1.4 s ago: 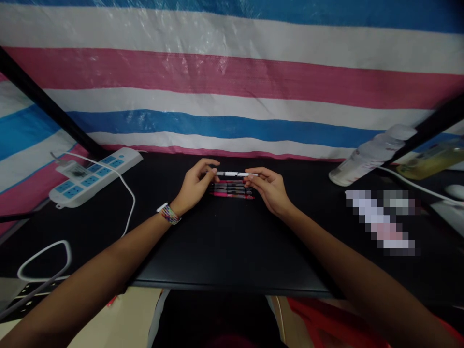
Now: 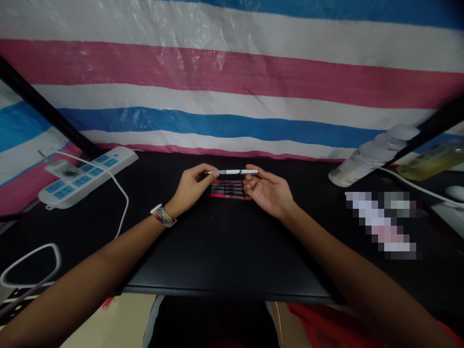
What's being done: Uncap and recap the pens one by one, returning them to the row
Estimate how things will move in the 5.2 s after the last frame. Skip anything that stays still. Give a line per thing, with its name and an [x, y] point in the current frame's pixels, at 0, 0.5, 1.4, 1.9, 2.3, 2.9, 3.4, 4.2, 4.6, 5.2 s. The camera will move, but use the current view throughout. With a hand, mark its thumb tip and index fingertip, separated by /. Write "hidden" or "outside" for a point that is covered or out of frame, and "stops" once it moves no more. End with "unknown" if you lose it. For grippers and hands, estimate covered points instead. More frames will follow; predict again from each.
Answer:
left hand: [219, 173]/[219, 174] [221, 174]/[220, 173] [220, 174]/[219, 173] [222, 175]/[220, 173] [222, 175]/[220, 176] [219, 173]/[220, 171] [214, 176]/[218, 176] [220, 169]/[225, 167] [218, 169]/[225, 173] [216, 171]/[222, 176]
right hand: [256, 170]/[246, 168] [260, 167]/[246, 165] [257, 170]/[250, 164] [260, 170]/[252, 166] [262, 170]/[253, 162] [249, 174]/[246, 170] [245, 181]/[235, 177] [247, 172]/[238, 165] [244, 176]/[235, 174] [227, 203]/[227, 205]

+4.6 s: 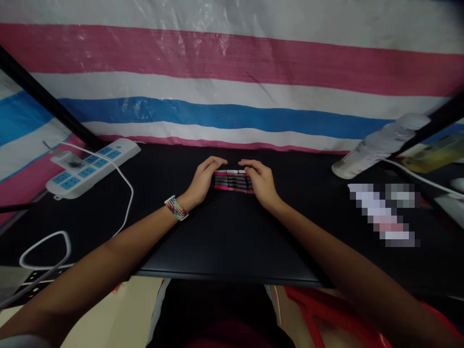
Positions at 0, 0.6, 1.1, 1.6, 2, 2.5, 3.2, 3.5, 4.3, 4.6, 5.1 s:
pink pen: [233, 189] [229, 194] [236, 173] [236, 170] [237, 164] [238, 166] [236, 160] stops
left hand: [221, 160]/[227, 164] [219, 162]/[225, 167] [232, 174]/[235, 173] [221, 162]/[219, 180] [222, 162]/[221, 165] [223, 164]/[220, 168] [216, 159]/[215, 160] [214, 158]/[213, 157] [213, 159]/[210, 154] [213, 160]/[212, 155] [215, 162]/[214, 156]
right hand: [246, 167]/[238, 165] [230, 193]/[230, 195] [239, 175]/[239, 177] [245, 169]/[244, 165] [249, 167]/[248, 161] [250, 167]/[248, 161] [259, 162]/[256, 158] [262, 161]/[260, 156] stops

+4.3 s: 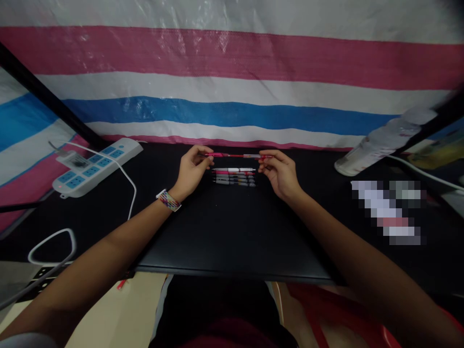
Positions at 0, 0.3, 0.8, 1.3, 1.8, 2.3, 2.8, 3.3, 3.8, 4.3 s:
pink pen: [237, 156] [237, 156] [238, 157] [237, 158] [237, 164] stops
left hand: [214, 157]/[211, 153] [214, 159]/[213, 154] [216, 160]/[215, 155] [216, 160]/[215, 155] [221, 161]/[220, 169] [225, 165]/[222, 165] [224, 160]/[218, 175] [227, 168]/[224, 159] [225, 167]/[227, 160] [228, 170]/[227, 169]
right hand: [263, 160]/[260, 153] [262, 161]/[261, 154] [260, 160]/[260, 154] [260, 161]/[259, 155] [250, 168]/[247, 163] [252, 163]/[249, 162] [249, 159]/[250, 165] stops

